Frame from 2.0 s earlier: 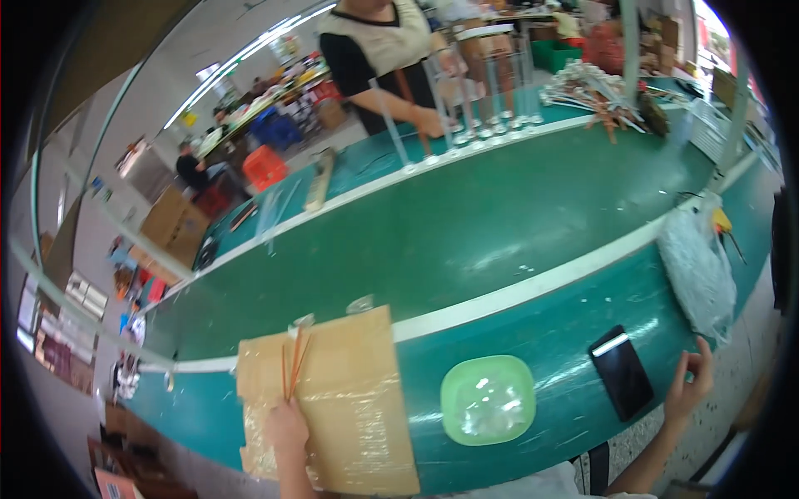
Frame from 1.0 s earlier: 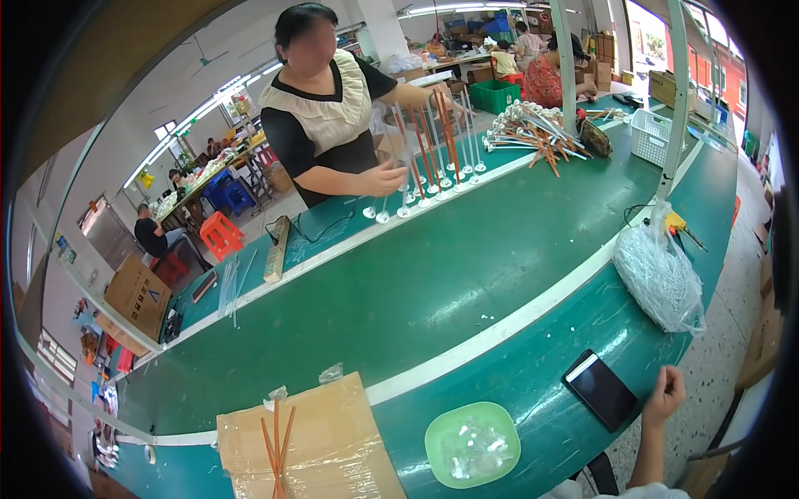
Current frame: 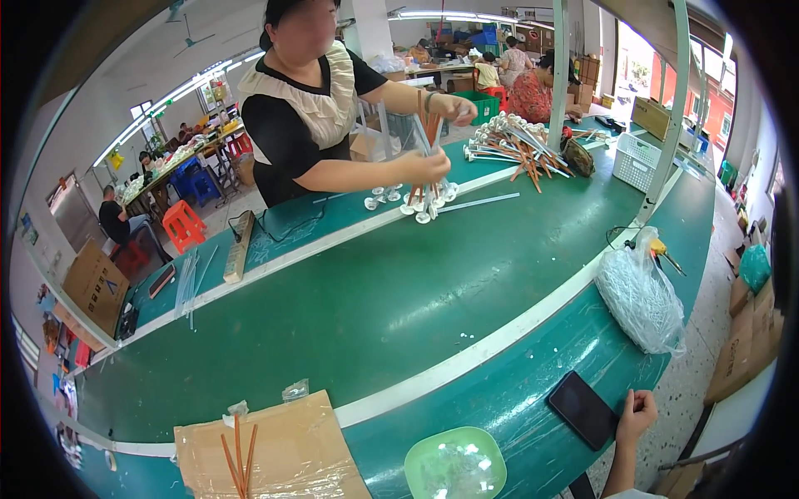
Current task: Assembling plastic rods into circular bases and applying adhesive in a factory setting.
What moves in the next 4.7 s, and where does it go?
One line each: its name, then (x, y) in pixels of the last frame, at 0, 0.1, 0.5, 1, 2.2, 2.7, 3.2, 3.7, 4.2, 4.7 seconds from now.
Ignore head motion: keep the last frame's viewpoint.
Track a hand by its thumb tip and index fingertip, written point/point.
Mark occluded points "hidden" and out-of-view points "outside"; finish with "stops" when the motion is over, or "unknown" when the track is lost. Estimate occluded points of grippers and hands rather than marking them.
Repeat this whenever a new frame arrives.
large bundle of white and orange rods with round bases: (427, 168) (427, 168) (427, 168) (371, 343) (360, 296) (374, 272) (392, 267) (436, 268) (444, 263) (411, 297)
left hand: outside outside outside outside outside outside outside (381, 404)/(362, 381) (337, 473)/(366, 470) outside
right hand: (633, 391)/(631, 401) (632, 390)/(631, 400) (630, 387)/(630, 395) (394, 367)/(367, 330) (356, 310)/(355, 283) (356, 287)/(367, 273) (364, 273)/(374, 266) (369, 294)/(389, 257) (397, 273)/(411, 251) (401, 304)/(397, 293)

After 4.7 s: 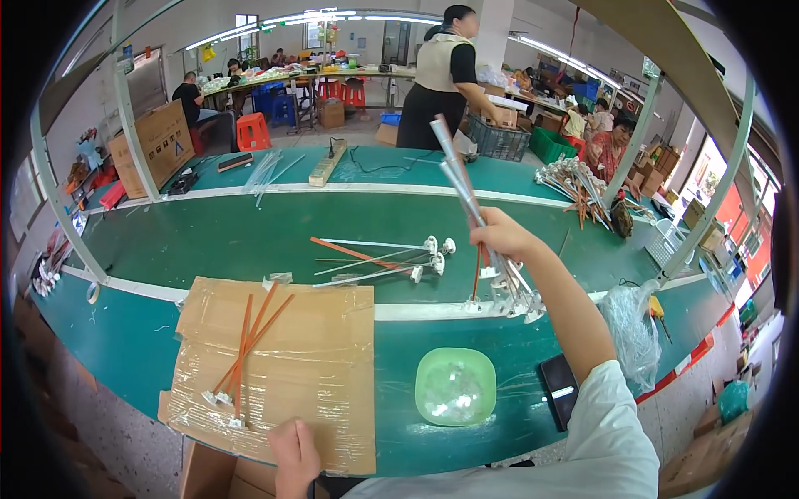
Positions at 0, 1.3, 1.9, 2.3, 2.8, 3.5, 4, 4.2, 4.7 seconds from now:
large bundle of white and orange rods with round bases: (484, 231) (385, 264) (463, 224) (431, 248) (416, 266) (424, 270) stops
single white rod with round base: (563, 241) (563, 241) (563, 241) (563, 241) (563, 241) (563, 252) (453, 208) (434, 225) (444, 227)
left hand: (300, 423)/(306, 441) (330, 447)/(327, 455) (331, 436)/(326, 445) (330, 437)/(327, 451) (330, 439)/(326, 454) (326, 444)/(324, 456) (324, 437)/(309, 446) (335, 440)/(323, 453) (332, 435)/(326, 449)
right hand: (469, 239)/(468, 232) (386, 273)/(381, 255) (448, 230)/(451, 214) (422, 244)/(430, 231) (403, 266)/(432, 236) (557, 264)/(566, 259) (479, 243)/(477, 240) (454, 259)/(457, 246) (454, 268)/(461, 268)

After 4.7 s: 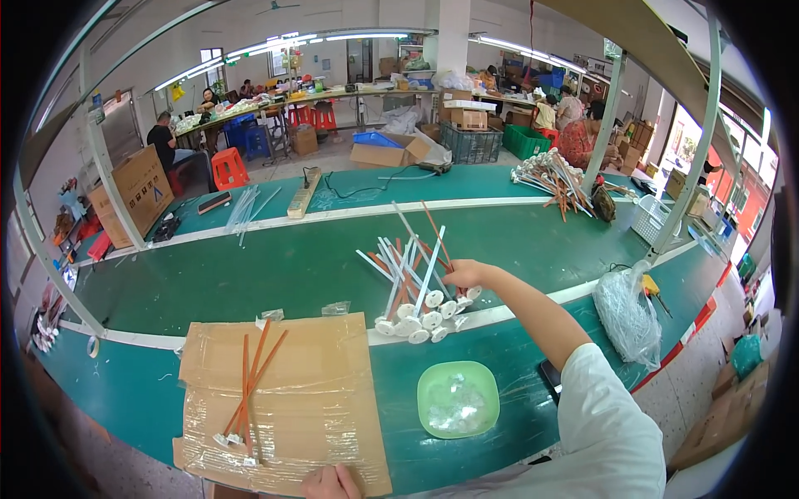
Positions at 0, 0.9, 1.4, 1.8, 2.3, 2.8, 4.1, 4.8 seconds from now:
left hand: (344, 462)/(340, 475) (295, 465)/(316, 492) (372, 435)/(395, 465) (414, 456)/(421, 467) (349, 446)/(350, 461) (370, 453)/(368, 462) outside outside
right hand: (441, 282)/(448, 281) (452, 441)/(447, 424) (426, 491)/(429, 482) (439, 475)/(435, 466) (573, 398)/(572, 390) (494, 417)/(493, 408) (535, 429)/(541, 432) (534, 433)/(539, 436)

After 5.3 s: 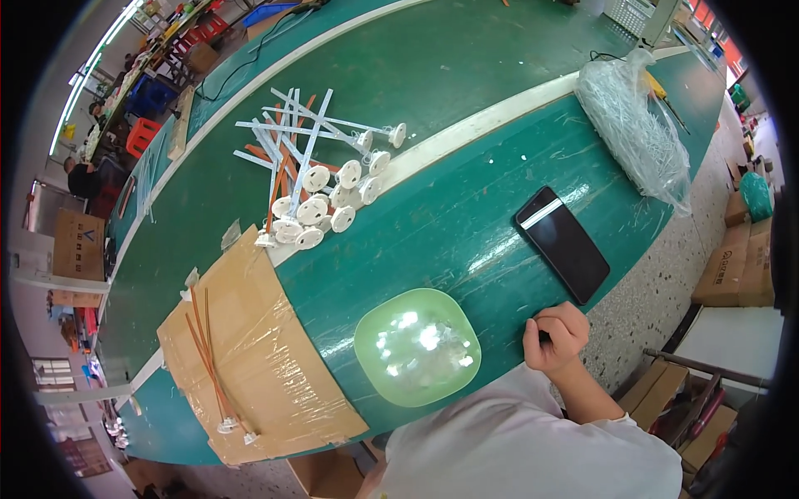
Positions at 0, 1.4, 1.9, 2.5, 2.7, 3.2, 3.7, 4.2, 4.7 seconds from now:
left hand: (395, 446)/(381, 436) (403, 433)/(393, 426) (411, 442)/(395, 433) (411, 436)/(399, 425) (403, 437)/(392, 421) (378, 427)/(388, 426) (389, 425)/(389, 428) (398, 439)/(395, 434) (413, 441)/(410, 436)

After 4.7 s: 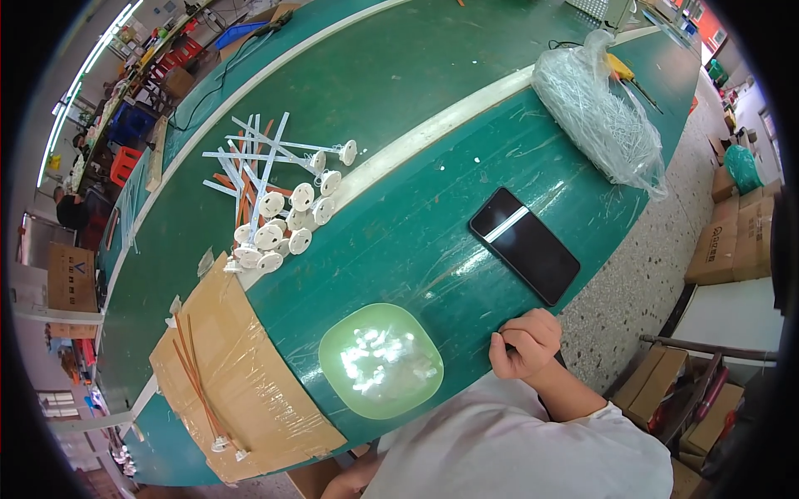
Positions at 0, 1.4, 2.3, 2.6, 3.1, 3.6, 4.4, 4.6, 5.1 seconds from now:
left hand: (399, 451)/(399, 446) (391, 470)/(389, 455) (398, 453)/(392, 444) (396, 451)/(392, 443) (392, 454)/(393, 446) (363, 408)/(354, 394) (336, 432)/(328, 426) (302, 445)/(294, 443) (372, 442)/(325, 442)

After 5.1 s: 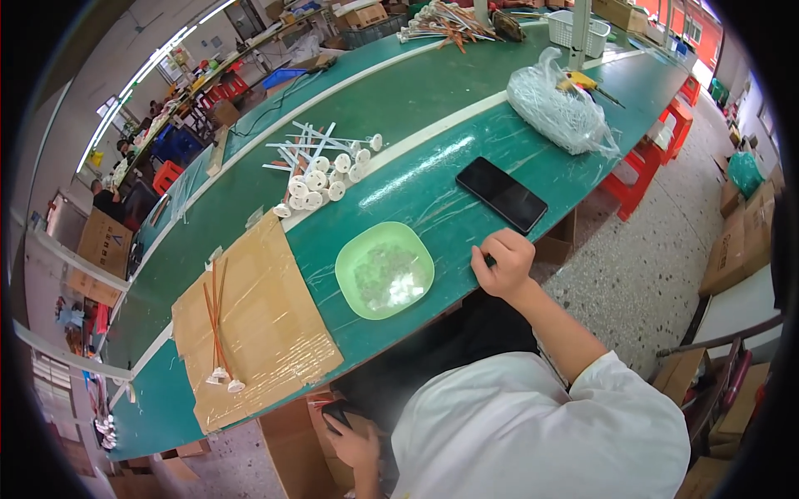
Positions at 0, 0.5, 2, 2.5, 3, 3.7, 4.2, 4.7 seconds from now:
large bundle of white and orange rods with round bases: (312, 165) (312, 165) (312, 165) (312, 165) (315, 175) (329, 170) stops
right hand: (479, 246)/(488, 254) (480, 250)/(489, 257) (487, 252)/(496, 258) (347, 147)/(360, 125) (301, 181)/(303, 146) (316, 175)/(310, 152) (326, 174)/(311, 147) (316, 170)/(324, 144)

